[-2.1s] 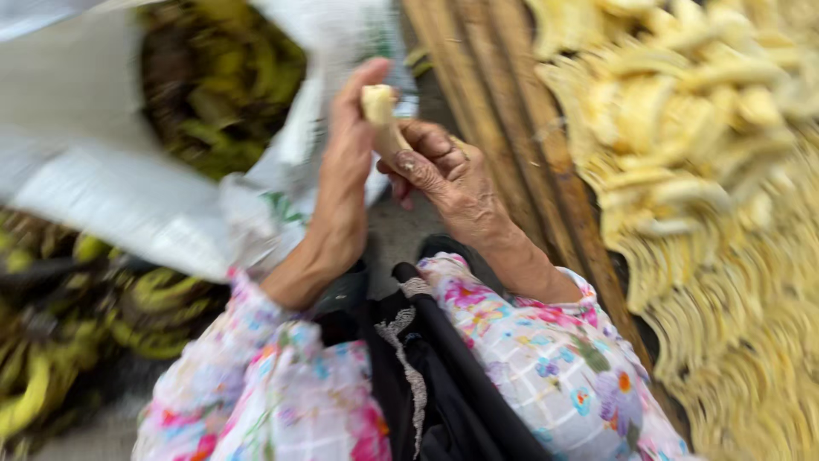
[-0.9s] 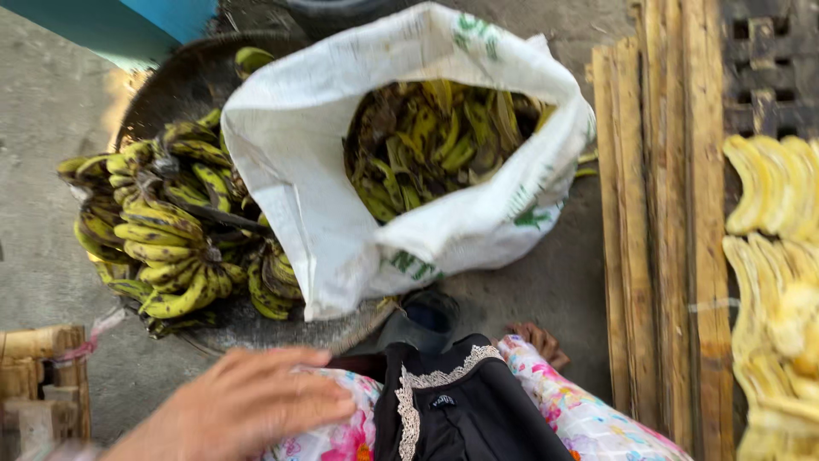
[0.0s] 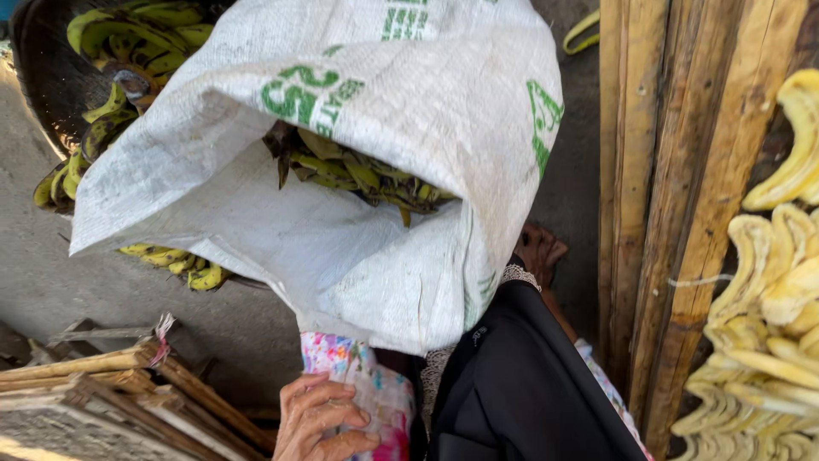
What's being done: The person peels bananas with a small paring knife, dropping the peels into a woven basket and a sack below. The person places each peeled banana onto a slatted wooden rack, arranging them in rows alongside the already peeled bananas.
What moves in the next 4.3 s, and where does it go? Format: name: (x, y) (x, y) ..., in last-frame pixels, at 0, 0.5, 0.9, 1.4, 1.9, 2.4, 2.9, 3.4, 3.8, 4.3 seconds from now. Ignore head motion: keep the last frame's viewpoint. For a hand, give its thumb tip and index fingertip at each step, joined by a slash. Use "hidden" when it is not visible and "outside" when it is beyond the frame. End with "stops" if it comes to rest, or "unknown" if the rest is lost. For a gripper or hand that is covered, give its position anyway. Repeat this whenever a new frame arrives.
white woven sack with green print: (346, 160) (323, 148) (359, 80) stops
left hand: (373, 444)/(375, 437) outside/(333, 428) (334, 401)/(301, 360) unknown
right hand: (501, 252)/(514, 232) (422, 154)/(483, 70) (490, 268)/(507, 223) outside outside (752, 435)/(770, 416) outside outside outside outside

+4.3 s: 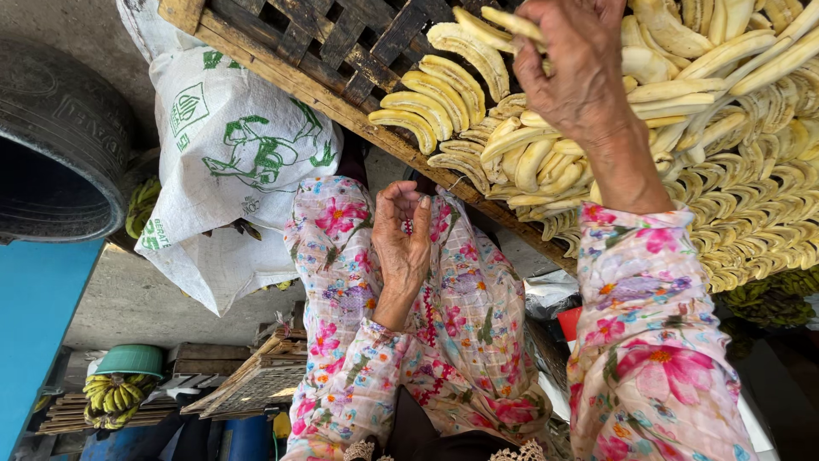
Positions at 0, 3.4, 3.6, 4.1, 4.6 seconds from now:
long peeled banana piece: hidden hidden hidden (628, 94) (781, 93)
left hand: (427, 201)/(413, 187) (407, 193)/(404, 175) (409, 194)/(406, 176) stops
right hand: (521, 37)/(523, 26) (627, 63)/(628, 50) (565, 95)/(594, 40) (659, 96)/(701, 72) (713, 109)/(744, 68)

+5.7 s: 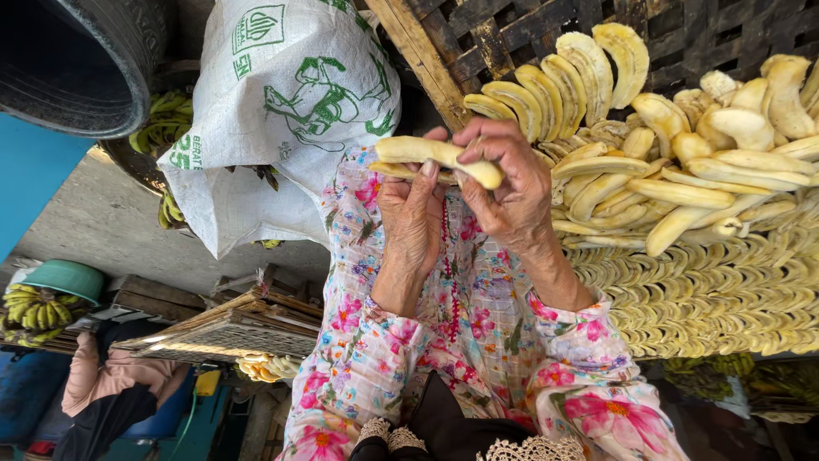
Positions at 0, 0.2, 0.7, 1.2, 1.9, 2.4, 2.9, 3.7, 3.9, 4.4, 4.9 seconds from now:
yellow banana slice: (407, 172) (408, 177) (398, 182) (389, 189) (391, 184) (401, 183) (416, 165) hidden hidden (484, 40) hidden
long peeled banana piece: (438, 154) (438, 163) (510, 95) (489, 77) (464, 56) stops
thin banana slice: hidden hidden (409, 157) (412, 155) (427, 157) (522, 75) (491, 64) stops
left hand: (428, 164)/(422, 147) (442, 169)/(417, 175) (427, 174)/(399, 172) (433, 172)/(400, 178) (442, 168)/(415, 182) (448, 168)/(423, 175) (449, 166)/(430, 153) (464, 182)/(437, 147) (454, 183)/(429, 151) (456, 190)/(443, 162) (468, 201)/(459, 177)
right hand: (458, 168)/(468, 156) (459, 181)/(462, 159) (519, 95)/(522, 51) unknown

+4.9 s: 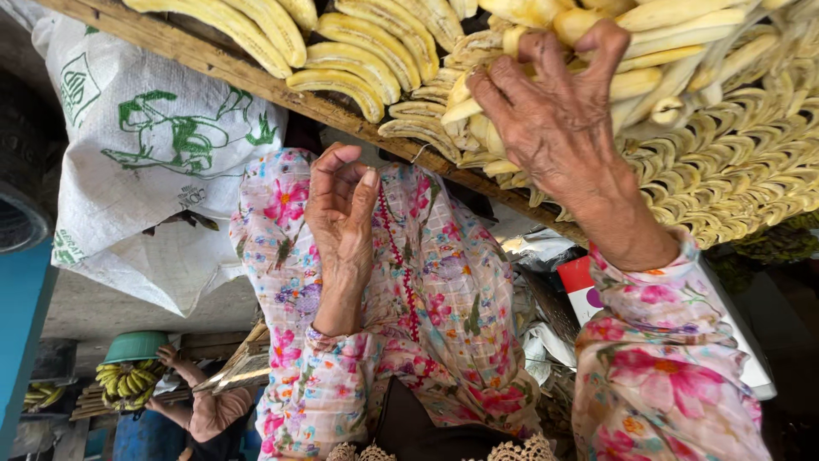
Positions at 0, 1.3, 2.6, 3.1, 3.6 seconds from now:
left hand: (374, 178)/(355, 154) (375, 171)/(359, 148) (435, 191)/(431, 164) (425, 177)/(423, 154) (419, 179)/(415, 158)

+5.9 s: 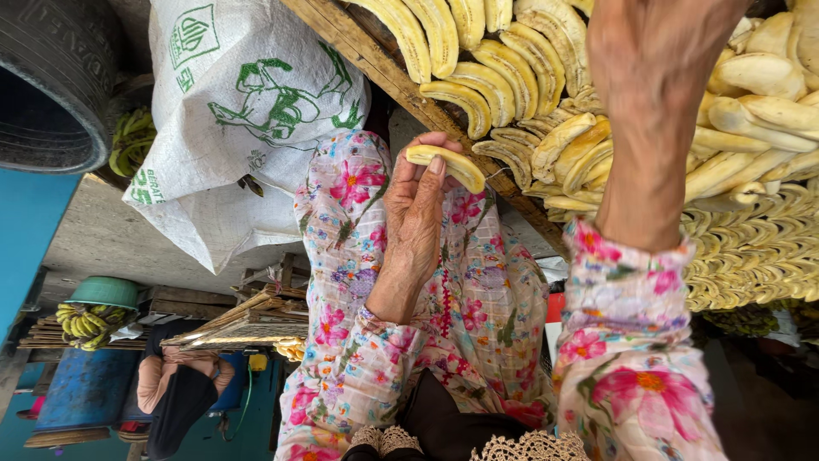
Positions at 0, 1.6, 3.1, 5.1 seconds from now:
left hand: (435, 163)/(439, 138) (456, 172)/(450, 134) (488, 190)/(481, 152) (490, 201)/(482, 142)
right hand: outside (660, 97)/(665, 65) (544, 141)/(538, 124) unknown

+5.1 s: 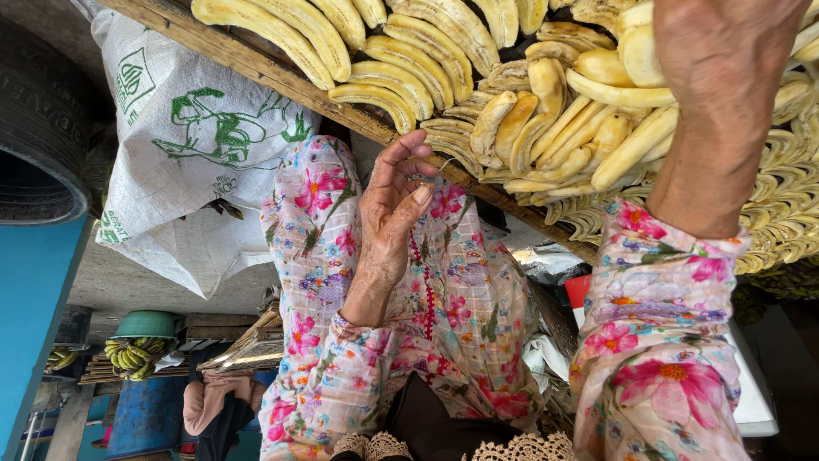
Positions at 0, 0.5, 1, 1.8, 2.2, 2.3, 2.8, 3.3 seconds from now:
short banana slice: hidden hidden hidden hidden (495, 182) (490, 183) (527, 170) (406, 168)
pale peeled banana piece: hidden hidden hidden hidden (608, 137) (608, 137) (569, 162) (446, 149)
left hand: (430, 193)/(418, 135) (429, 193)/(418, 138) (428, 195)/(417, 144) (480, 195)/(479, 156) (496, 163)/(505, 140) (492, 166)/(497, 143) (553, 179)/(549, 140) (440, 163)/(430, 126)

